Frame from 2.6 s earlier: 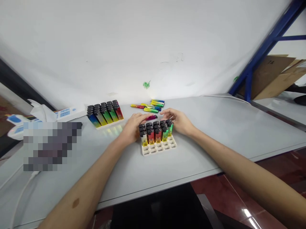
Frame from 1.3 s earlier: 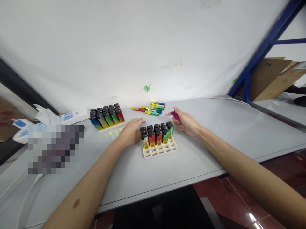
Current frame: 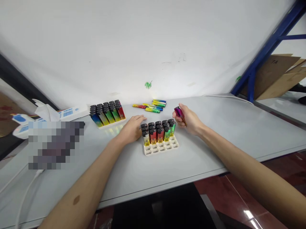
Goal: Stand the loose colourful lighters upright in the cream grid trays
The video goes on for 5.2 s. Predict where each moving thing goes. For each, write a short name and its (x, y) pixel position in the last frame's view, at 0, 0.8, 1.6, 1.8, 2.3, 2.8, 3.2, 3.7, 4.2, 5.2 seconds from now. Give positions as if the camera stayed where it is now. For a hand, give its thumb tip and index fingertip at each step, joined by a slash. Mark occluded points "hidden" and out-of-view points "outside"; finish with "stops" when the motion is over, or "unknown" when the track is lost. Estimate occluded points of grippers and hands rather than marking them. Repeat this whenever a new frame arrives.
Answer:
magenta and gold lighter: (179, 113) (178, 127) (174, 131) stops
silver and gold lighter: hidden hidden hidden hidden hidden hidden hidden (148, 108) (147, 113) (147, 115)
left hand: (141, 130)/(148, 120) (141, 131)/(149, 120) (141, 131)/(148, 120) (141, 131)/(147, 120) (142, 131)/(147, 120) (141, 131)/(147, 120) (142, 129)/(148, 121) (147, 124)/(148, 121) (141, 130)/(148, 122) (143, 130)/(149, 122)
right hand: (177, 103)/(175, 116) (176, 120)/(179, 121) (175, 127)/(179, 124) (175, 129)/(178, 123) (174, 130)/(178, 124) (174, 110)/(177, 116) (155, 111)/(158, 103) (150, 114)/(154, 105) (159, 118)/(157, 111) (167, 109)/(167, 103)

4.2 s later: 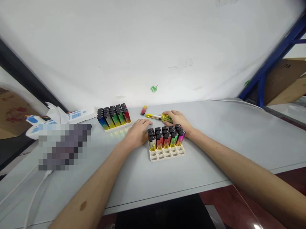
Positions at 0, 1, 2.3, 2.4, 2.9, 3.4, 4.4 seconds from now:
green and gold lighter: hidden (176, 111) (176, 107) (175, 107) (174, 111) (187, 110) (182, 111)
right hand: (165, 122)/(163, 114) (173, 112)/(172, 107) (176, 109)/(175, 109) (174, 110)/(172, 107) (176, 104)/(176, 108) (185, 97)/(183, 103) (180, 103)/(185, 114)

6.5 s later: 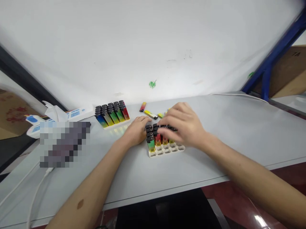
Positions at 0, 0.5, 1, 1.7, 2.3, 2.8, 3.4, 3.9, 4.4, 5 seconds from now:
blue and gold lighter: hidden (176, 118) (179, 111) (180, 107) (181, 110) (180, 110) (179, 107) (187, 111) (159, 142) (159, 141)
right hand: (157, 128)/(162, 125) (180, 121)/(184, 120) (174, 103)/(173, 105) (177, 98)/(174, 107) (178, 102)/(182, 113) (179, 100)/(183, 113) (178, 96)/(174, 108) (186, 95)/(186, 103) (156, 140)/(163, 134) (155, 144)/(162, 138)

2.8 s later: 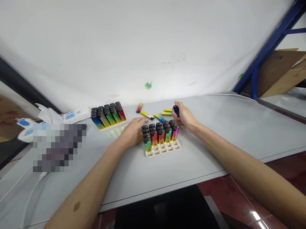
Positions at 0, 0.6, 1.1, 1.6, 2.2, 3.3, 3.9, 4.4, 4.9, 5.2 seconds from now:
blue and gold lighter: (176, 111) (175, 108) (182, 112) (156, 142) stops
green and gold lighter: (168, 114) (168, 114) (168, 114) hidden hidden (173, 111) (178, 112) (178, 112) (179, 111) (176, 113)
right hand: (174, 101)/(178, 114) (174, 97)/(170, 109) (180, 96)/(181, 104) (153, 140)/(159, 134) (152, 144)/(158, 137) (171, 108)/(174, 108) (176, 104)/(180, 116) (176, 103)/(180, 117) (178, 98)/(173, 112) (175, 104)/(180, 111)

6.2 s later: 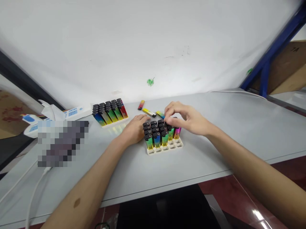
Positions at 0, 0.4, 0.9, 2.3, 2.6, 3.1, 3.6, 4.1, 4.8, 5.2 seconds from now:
silver and gold lighter: (174, 108) (175, 109) (183, 106) (184, 108) (180, 109) (186, 108) (174, 132) (172, 136) stops
right hand: (165, 122)/(167, 123) (180, 110)/(182, 105) (180, 97)/(184, 100) (181, 103)/(180, 107) (177, 97)/(172, 108) (187, 93)/(187, 102) (169, 132)/(174, 124) (170, 142)/(173, 131) (168, 132)/(170, 126) (169, 119)/(163, 116)

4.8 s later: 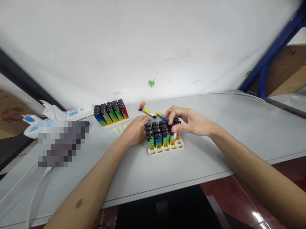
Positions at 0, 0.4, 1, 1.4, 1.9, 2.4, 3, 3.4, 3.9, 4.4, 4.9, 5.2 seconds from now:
blue and gold lighter: (163, 116) (163, 116) (175, 111) (182, 111) (183, 109) (185, 108) (183, 107) (185, 110) (182, 132) (181, 135) stops
silver and gold lighter: (150, 113) (150, 113) (150, 113) (150, 113) (150, 113) (150, 113) (150, 113) (150, 113) (150, 113) (150, 113) (150, 114) (159, 119)
left hand: (147, 131)/(153, 121) (147, 131)/(154, 122) (146, 131)/(153, 123) (146, 131)/(152, 122) (146, 131)/(152, 121) (146, 131)/(153, 121) (146, 131)/(153, 121) (146, 131)/(153, 122) (147, 130)/(153, 121) (147, 132)/(153, 122) (150, 127)/(154, 116) (153, 126)/(160, 121)
right hand: (170, 132)/(171, 126) (169, 120)/(163, 117) (175, 106)/(179, 106) (179, 104)/(176, 108) (183, 94)/(180, 111) (182, 99)/(187, 112) (182, 97)/(182, 112) (184, 99)/(188, 108) (181, 130)/(184, 125) (179, 127)/(185, 126) (169, 120)/(169, 119) (169, 123)/(164, 120)

